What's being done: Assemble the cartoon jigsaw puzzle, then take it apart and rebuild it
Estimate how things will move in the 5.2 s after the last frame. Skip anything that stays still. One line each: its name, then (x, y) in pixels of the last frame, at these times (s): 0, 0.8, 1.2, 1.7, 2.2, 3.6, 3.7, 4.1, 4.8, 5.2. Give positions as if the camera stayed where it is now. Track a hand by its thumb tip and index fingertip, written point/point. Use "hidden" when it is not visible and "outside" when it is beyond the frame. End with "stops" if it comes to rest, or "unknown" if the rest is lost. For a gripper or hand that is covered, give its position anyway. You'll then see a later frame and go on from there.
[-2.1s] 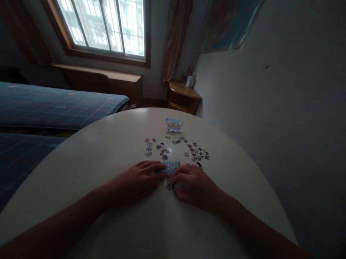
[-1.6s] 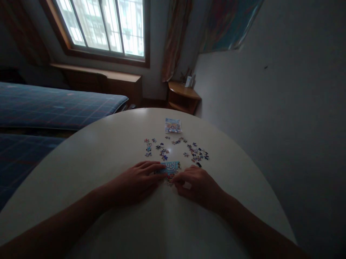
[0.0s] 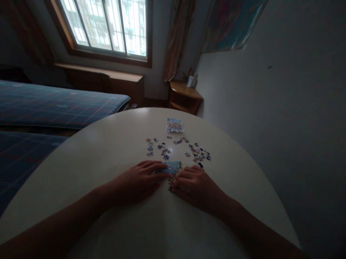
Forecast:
partly assembled cartoon jigsaw puzzle: (170, 171) (170, 171) (170, 171) (170, 171) (170, 171) (171, 163) (171, 166) (172, 169) stops
left hand: (157, 183)/(171, 176) (157, 184)/(173, 177) (159, 193)/(172, 189) (159, 195)/(173, 189) (158, 196)/(173, 189) (157, 180)/(168, 170) (158, 180)/(167, 172) (158, 180)/(169, 174) (158, 181)/(169, 175) (158, 181)/(167, 176)
right hand: (173, 190)/(176, 190) (181, 194)/(179, 187) (180, 188)/(177, 188) (178, 186)/(177, 187) (178, 185)/(177, 186) (174, 189)/(167, 174) (174, 192)/(166, 177) (197, 172)/(195, 167) (187, 162)/(179, 157) (183, 163)/(175, 151)

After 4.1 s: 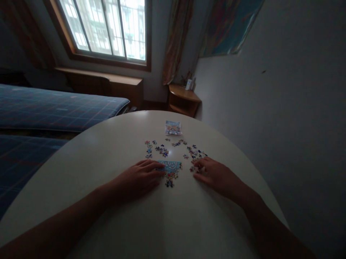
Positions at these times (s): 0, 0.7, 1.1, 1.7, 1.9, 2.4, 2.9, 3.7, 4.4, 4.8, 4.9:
partly assembled cartoon jigsaw puzzle: (171, 170) (170, 171) (170, 171) (170, 171) (168, 172) (163, 171) (164, 170) (167, 170) stops
small yellowish jigsaw piece: hidden hidden (166, 150) (166, 150) (167, 151) (182, 157) (179, 177) (179, 186) (175, 181) stops
left hand: (157, 181)/(167, 175) (157, 182)/(168, 176) (157, 182)/(166, 178) (157, 181)/(165, 178) (157, 182)/(165, 178) (153, 176)/(158, 176) (155, 177)/(162, 175) (159, 197)/(173, 187) stops
right hand: (195, 173)/(193, 168) (185, 164)/(178, 158) (181, 164)/(174, 153) (178, 165)/(169, 149) (174, 166)/(167, 149) (186, 163)/(181, 159) (180, 181)/(178, 176) (183, 187)/(181, 186) (176, 182)/(177, 182) (178, 182)/(178, 185) (177, 183)/(177, 186)

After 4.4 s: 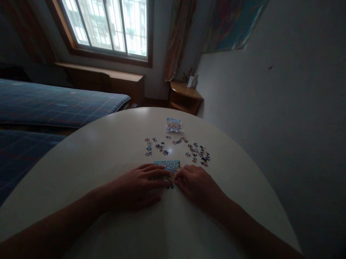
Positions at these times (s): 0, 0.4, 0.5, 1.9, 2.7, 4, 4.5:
small reddish jigsaw piece: (195, 160) (195, 160) (195, 160) (191, 167) (188, 166) hidden hidden
small blue jigsaw piece: hidden hidden hidden hidden hidden (187, 160) (184, 170)
left hand: (159, 199)/(174, 187) (158, 198)/(174, 186) (158, 198)/(174, 186) (156, 187)/(169, 181) (157, 186)/(169, 181) (157, 181)/(163, 181) (155, 182)/(165, 173)
right hand: (176, 181)/(176, 181) (178, 181)/(178, 184) (177, 182)/(177, 185) (194, 169)/(190, 168) (190, 159)/(187, 154) (186, 163)/(185, 159) (186, 171)/(183, 168)

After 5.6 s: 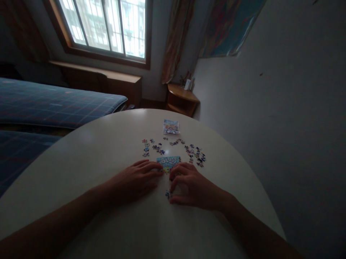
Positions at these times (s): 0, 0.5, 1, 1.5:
small blue jigsaw piece: (168, 194) (167, 194) (157, 196) (158, 191)
left hand: (155, 184)/(164, 177) (158, 198)/(167, 195) (157, 185)/(161, 185) (157, 185)/(158, 184)
right hand: (173, 201)/(173, 194) (174, 205)/(169, 203) (176, 208)/(167, 215) (177, 210)/(164, 210)

